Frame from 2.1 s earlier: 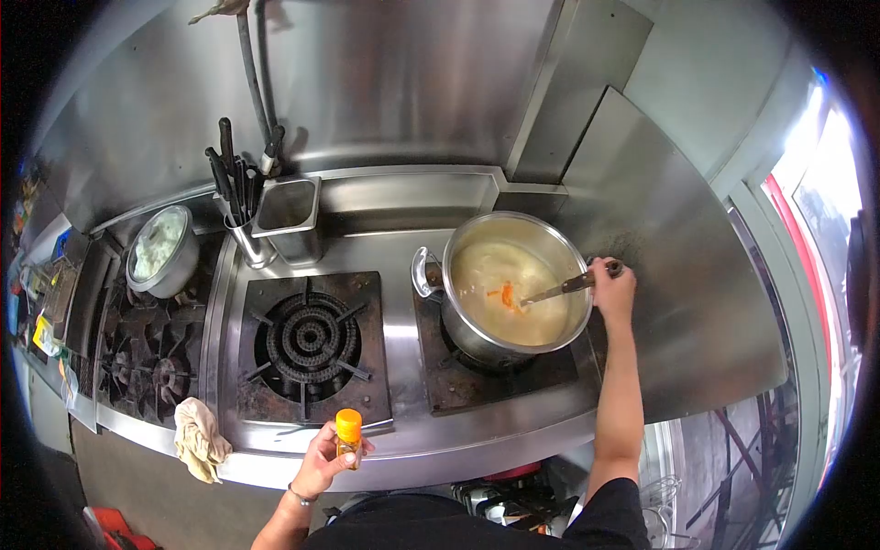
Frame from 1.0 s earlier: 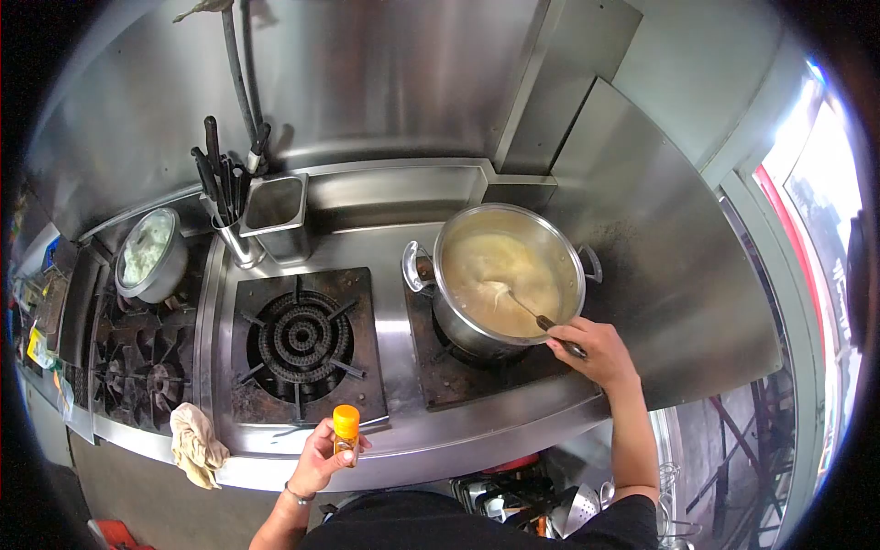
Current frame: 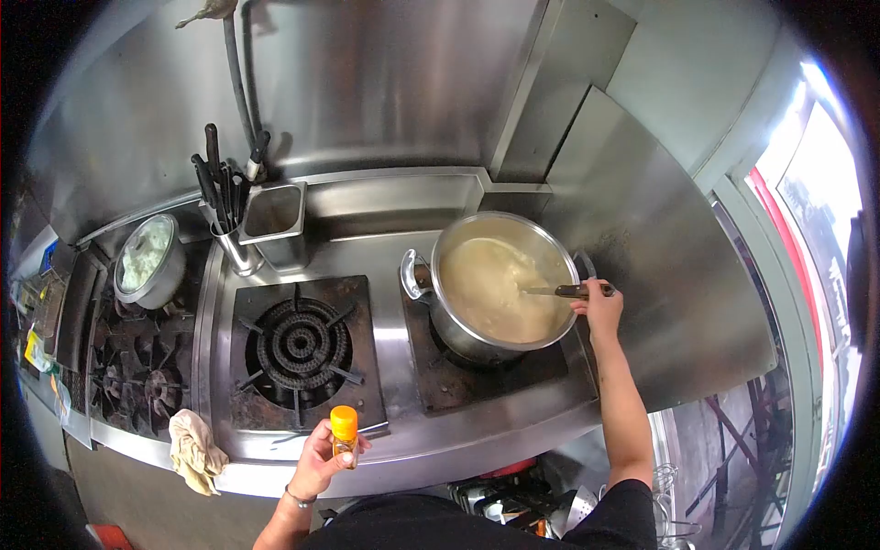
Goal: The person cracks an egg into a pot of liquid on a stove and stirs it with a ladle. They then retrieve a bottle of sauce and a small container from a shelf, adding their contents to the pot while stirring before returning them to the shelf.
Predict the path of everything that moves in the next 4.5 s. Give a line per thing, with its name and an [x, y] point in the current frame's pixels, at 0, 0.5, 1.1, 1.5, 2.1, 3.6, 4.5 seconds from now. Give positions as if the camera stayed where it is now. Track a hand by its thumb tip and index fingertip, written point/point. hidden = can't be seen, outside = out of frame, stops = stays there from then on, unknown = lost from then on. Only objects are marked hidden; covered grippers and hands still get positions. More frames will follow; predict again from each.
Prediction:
steel ladle with black handle: [557, 290] [556, 281] [545, 294] [566, 283] [525, 296] [578, 298] [538, 274]
small spice jar with orange cap: [344, 434] [337, 437] [331, 442] [336, 438] [331, 438] [325, 446] [323, 442]
left hand: [352, 452]/[349, 421] [347, 455]/[344, 424] [341, 460]/[339, 427] [345, 458]/[343, 425] [342, 458]/[340, 425] [338, 466]/[332, 433] [334, 464]/[330, 427]
right hand: [588, 275]/[584, 281] [582, 290]/[584, 287] [589, 276]/[582, 282] [608, 288]/[606, 288] [546, 292]/[547, 292] [592, 278]/[592, 285] [555, 290]/[557, 285]

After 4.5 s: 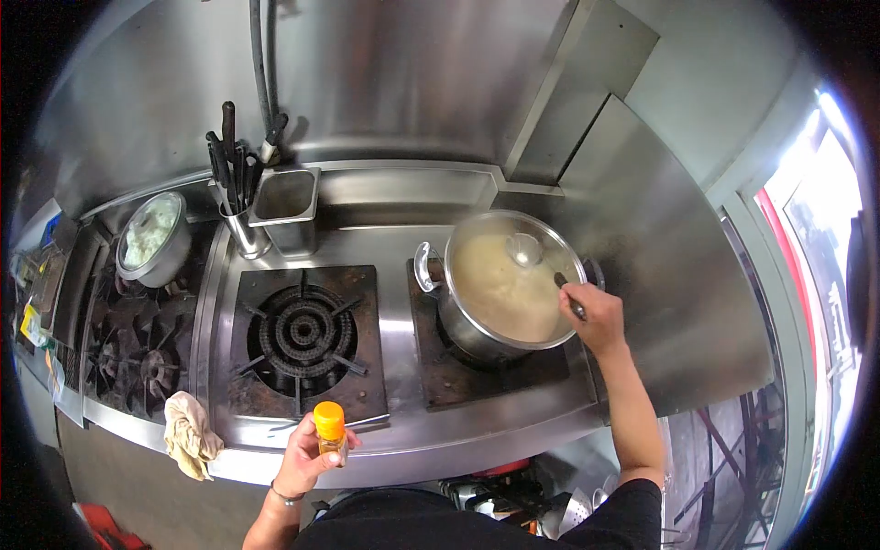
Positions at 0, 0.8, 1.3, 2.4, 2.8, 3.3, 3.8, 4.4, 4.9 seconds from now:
steel ladle with black handle: [553, 275] [564, 285] [540, 277] [559, 336] [527, 300] [576, 310] [537, 319] hidden hidden
small spice jar with orange cap: [330, 432] [330, 429] [333, 432] [367, 431] [377, 431] [346, 451] [231, 531] [145, 547] hidden
left hand: [341, 455]/[337, 417] [342, 454]/[338, 414] [345, 456]/[341, 419] [380, 452]/[372, 419] [393, 452]/[381, 420] [362, 474]/[349, 434] outside/[236, 515] outside/[143, 538] unknown
right hand: [569, 291]/[571, 287] [625, 275]/[616, 281] [554, 288]/[557, 285] [578, 363]/[583, 353] [542, 338]/[544, 332] [615, 288]/[608, 297] [560, 340]/[568, 331] [190, 471]/[185, 460] unknown

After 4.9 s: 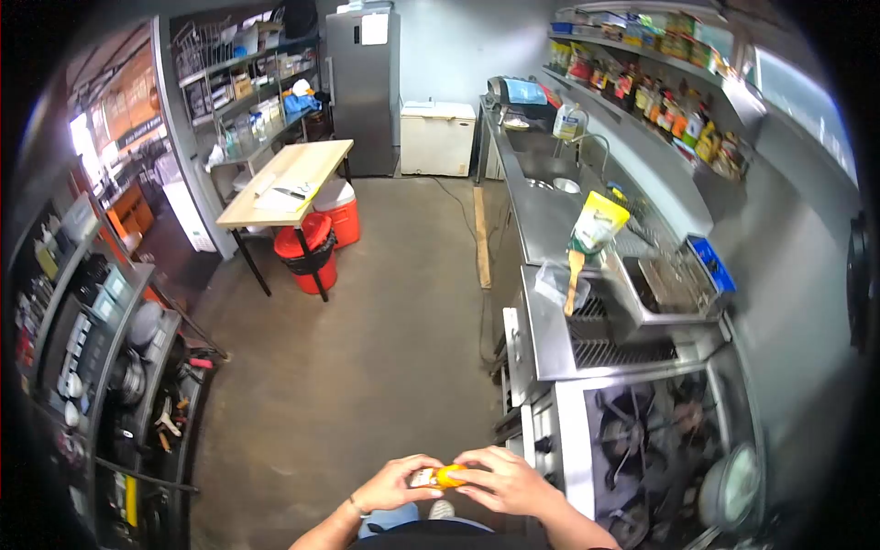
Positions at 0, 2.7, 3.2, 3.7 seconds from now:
small spice jar with orange cap: [440, 477] [598, 77] hidden hidden
left hand: [440, 491]/[442, 465] [599, 84]/[595, 84] [595, 80]/[591, 82] [501, 168]/[504, 171]
right hand: [463, 487]/[453, 471] [487, 226]/[481, 228] [405, 216]/[406, 215] [400, 218]/[399, 217]

